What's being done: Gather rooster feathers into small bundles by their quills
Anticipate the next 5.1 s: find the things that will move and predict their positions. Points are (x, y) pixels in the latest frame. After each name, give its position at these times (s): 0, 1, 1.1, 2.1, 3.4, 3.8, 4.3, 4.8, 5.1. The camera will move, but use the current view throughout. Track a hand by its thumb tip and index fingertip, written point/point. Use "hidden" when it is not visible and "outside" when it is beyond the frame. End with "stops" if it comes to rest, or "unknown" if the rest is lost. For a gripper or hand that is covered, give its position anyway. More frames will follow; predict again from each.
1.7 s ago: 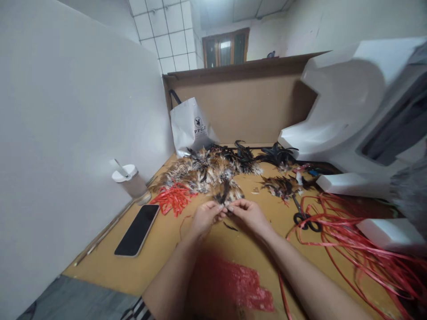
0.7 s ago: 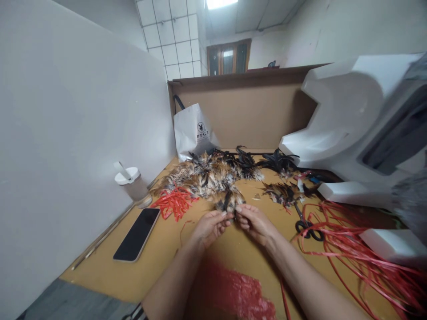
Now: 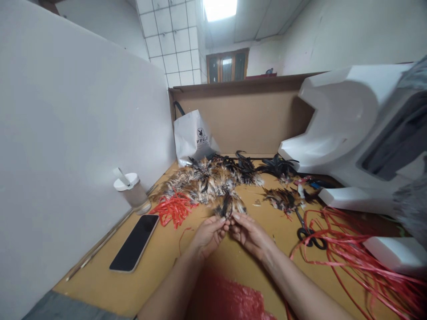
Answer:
small bundle of brown and black feathers: (226, 208) (226, 210) (226, 210) (205, 199) (224, 207) (227, 209) stops
left hand: (226, 220)/(228, 219) (229, 224)/(230, 227) (229, 224)/(229, 227) (209, 208)/(209, 208) (225, 221)/(227, 221) (226, 221)/(228, 222) (229, 223)/(231, 227) stops
right hand: (235, 217)/(232, 217) (231, 219)/(233, 223) (230, 220)/(233, 224) (234, 229)/(233, 233) (230, 230)/(231, 234) (233, 219)/(235, 221) stops

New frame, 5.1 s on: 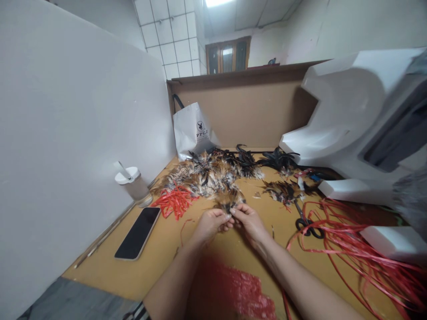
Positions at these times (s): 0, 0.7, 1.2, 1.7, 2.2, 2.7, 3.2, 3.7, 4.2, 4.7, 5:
small bundle of brown and black feathers: (228, 202) (209, 194) (210, 194) (210, 194) (222, 200) (225, 202) (227, 202) (227, 202) (227, 202) (211, 194) (210, 193)
left hand: (230, 215)/(231, 221) (214, 203)/(215, 203) (213, 203)/(213, 202) (212, 202)/(213, 201) (224, 209)/(224, 215) (225, 211)/(225, 218) (227, 212)/(229, 215) (228, 214)/(230, 219) (230, 215)/(232, 220) (215, 203)/(216, 204) (213, 202)/(214, 202)
right hand: (233, 209)/(236, 214) (231, 219)/(233, 221) (233, 220)/(233, 222) (234, 210)/(238, 219) (229, 215)/(227, 221) (227, 215)/(230, 219) (231, 208)/(234, 212) (231, 209)/(234, 214) (231, 209)/(235, 213) (233, 213)/(232, 215) (230, 214)/(228, 214)

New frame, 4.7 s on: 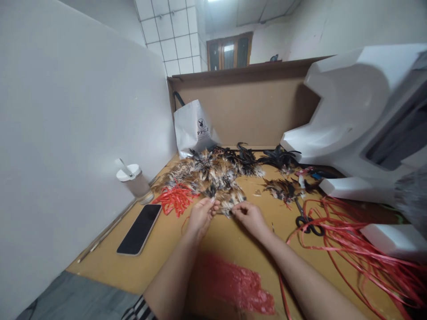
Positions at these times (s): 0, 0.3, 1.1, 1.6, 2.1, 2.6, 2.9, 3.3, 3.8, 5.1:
small bundle of brown and black feathers: (212, 191) (211, 191) (217, 195) (223, 197) (224, 198) (226, 200) (226, 200) (226, 199) (228, 200) (212, 191)
left hand: (216, 200)/(217, 202) (214, 199)/(214, 200) (221, 204)/(222, 204) (223, 207)/(224, 213) (223, 207)/(224, 213) (228, 211)/(230, 212) (228, 211)/(229, 213) (229, 211)/(229, 215) (230, 211)/(231, 215) (215, 200)/(216, 201)

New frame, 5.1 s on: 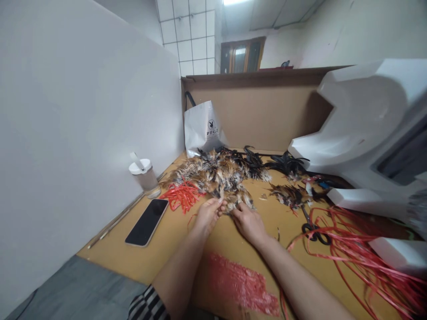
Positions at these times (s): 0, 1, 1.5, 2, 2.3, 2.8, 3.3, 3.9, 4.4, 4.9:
small bundle of brown and black feathers: (220, 191) (228, 196) (233, 200) (235, 203) stops
left hand: (223, 200)/(224, 201) (229, 204)/(230, 205) (234, 209)/(235, 210) (235, 211)/(235, 214) (238, 214)/(237, 217) (237, 213)/(234, 218) (238, 215)/(240, 216) (240, 216)/(239, 220) (241, 218)/(241, 227) (241, 223)/(243, 226)
right hand: (235, 215)/(233, 216) (237, 210)/(238, 212) (238, 210)/(238, 213) (238, 213)/(240, 218) (240, 216)/(244, 221) (241, 212)/(243, 214) (241, 210)/(244, 213) (241, 210)/(245, 214) (241, 213)/(246, 216) (238, 215)/(240, 220)

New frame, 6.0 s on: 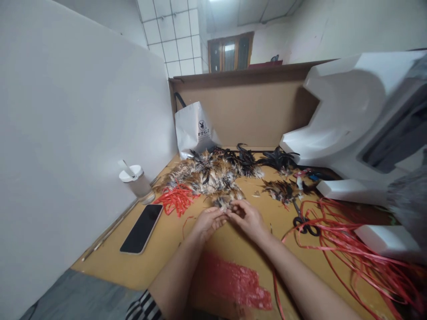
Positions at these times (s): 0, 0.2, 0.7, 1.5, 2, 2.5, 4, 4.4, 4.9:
small bundle of brown and black feathers: (224, 202) (225, 203) (227, 203) (227, 202) (210, 194) (211, 192) (228, 202) stops
left hand: (225, 209)/(227, 210) (226, 211)/(230, 211) (229, 212)/(231, 216) (226, 210)/(227, 216) (209, 199)/(210, 198) (213, 200)/(215, 200) (229, 212)/(229, 216) (227, 210)/(229, 210) (230, 213)/(233, 216)
right hand: (230, 212)/(230, 206) (228, 216)/(230, 212) (230, 215)/(232, 215) (233, 206)/(233, 209) (232, 213)/(230, 216) (231, 208)/(232, 209) (233, 218)/(234, 214) (236, 214)/(237, 219) (236, 210)/(237, 214)

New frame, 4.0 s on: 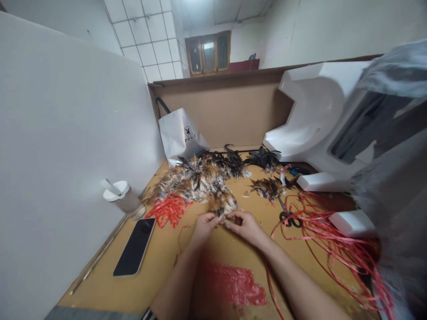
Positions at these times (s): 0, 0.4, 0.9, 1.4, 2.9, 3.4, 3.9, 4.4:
small bundle of brown and black feathers: (221, 209) (219, 208) (221, 209) (221, 209) (203, 200) (204, 202) (210, 204) (215, 207)
left hand: (222, 218)/(223, 222) (220, 216)/(222, 216) (224, 220)/(226, 221) (224, 221)/(226, 223) (205, 208)/(207, 209) (205, 208)/(207, 209) (210, 211)/(212, 212) (216, 214)/(218, 217)
right hand: (227, 224)/(227, 220) (229, 220)/(230, 224) (228, 216)/(230, 219) (227, 217)/(228, 220) (223, 217)/(223, 221) (222, 217)/(222, 220) (225, 210)/(228, 216) (221, 213)/(224, 216)

